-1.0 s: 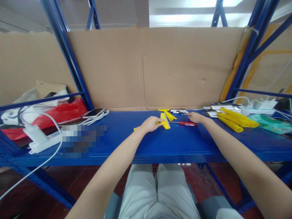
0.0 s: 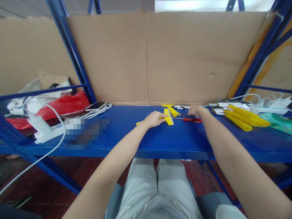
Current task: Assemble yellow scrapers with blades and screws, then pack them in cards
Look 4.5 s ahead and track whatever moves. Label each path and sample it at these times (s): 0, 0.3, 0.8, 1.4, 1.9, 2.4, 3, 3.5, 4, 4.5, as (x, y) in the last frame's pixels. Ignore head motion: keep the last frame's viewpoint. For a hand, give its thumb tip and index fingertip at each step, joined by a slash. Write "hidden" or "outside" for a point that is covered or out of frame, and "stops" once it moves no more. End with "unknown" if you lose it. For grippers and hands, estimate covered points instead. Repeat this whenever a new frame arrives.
yellow plastic scraper: (161, 119) (161, 120) (159, 117) (155, 114) (156, 115) (156, 115) stops
thin metal blade strip: hidden hidden (185, 104) (165, 108) (164, 110) (164, 109) (163, 108) stops
left hand: (164, 120)/(168, 116) (165, 120)/(169, 116) (163, 118)/(166, 114) (159, 114)/(162, 110) (161, 114)/(163, 111) (160, 114)/(163, 111) (159, 113)/(161, 109) (159, 113)/(161, 108) (157, 115)/(164, 109) (157, 114)/(163, 108)
right hand: (189, 114)/(189, 116) (189, 115)/(189, 116) (186, 106)/(183, 108) (167, 111)/(167, 113) (166, 113)/(166, 115) (166, 113)/(164, 115) (164, 111)/(164, 110) (165, 116)/(166, 114) (167, 112)/(166, 112) (167, 112)/(166, 111)

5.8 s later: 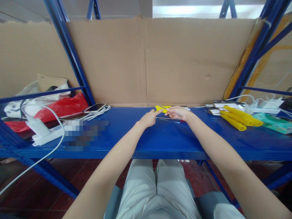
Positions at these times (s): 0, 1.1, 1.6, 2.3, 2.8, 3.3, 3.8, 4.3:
yellow plastic scraper: (155, 114) (154, 120) stops
left hand: (154, 117)/(162, 110) (161, 117)/(158, 106) (162, 118)/(160, 106) (162, 119)/(160, 107) (163, 119)/(163, 108) (164, 119)/(164, 108) (163, 118)/(163, 107) (164, 117)/(165, 105)
right hand: (166, 110)/(166, 111) (190, 114)/(187, 112) (187, 114)/(186, 114) (185, 113)/(186, 114) (166, 108)/(166, 111) (163, 108)/(165, 111) (163, 107)/(165, 109) (164, 104)/(166, 108)

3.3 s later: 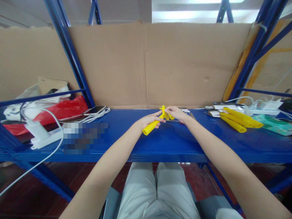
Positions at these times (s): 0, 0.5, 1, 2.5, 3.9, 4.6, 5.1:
red-handled screwdriver: (180, 122) (180, 122) (180, 122) (179, 120) (185, 109) stops
left hand: (163, 121)/(163, 110) (163, 120)/(163, 109) (164, 119)/(164, 107) (159, 118)/(157, 108) stops
right hand: (163, 110)/(165, 113) (163, 109)/(165, 111) (164, 106)/(166, 110) (185, 123)/(184, 122) (188, 111)/(187, 110) stops

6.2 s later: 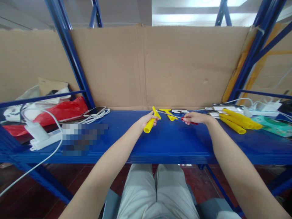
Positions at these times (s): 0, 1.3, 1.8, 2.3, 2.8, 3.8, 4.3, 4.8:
red-handled screwdriver: (182, 119) (181, 119) (181, 119) (182, 117) (182, 117) (181, 117) (181, 115) (179, 112)
right hand: (181, 120)/(185, 123) (181, 119)/(185, 123) (181, 120)/(184, 123) (180, 122)/(184, 120) (180, 120)/(184, 120) (179, 121)/(185, 123) (181, 118)/(185, 119) (180, 114)/(180, 114)

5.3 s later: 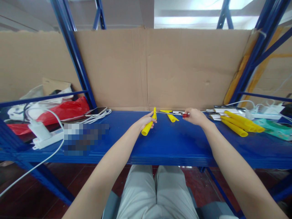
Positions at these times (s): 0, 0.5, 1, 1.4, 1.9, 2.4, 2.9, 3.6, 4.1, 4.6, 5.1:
right hand: (184, 117)/(185, 117) (182, 117)/(183, 118) (184, 118)/(186, 118) (182, 120)/(186, 122) (181, 123)/(185, 119) (183, 122)/(186, 117) (184, 119)/(185, 119) (184, 117)/(186, 118) (185, 116)/(186, 115) (184, 118)/(184, 114) (181, 119)/(183, 117)

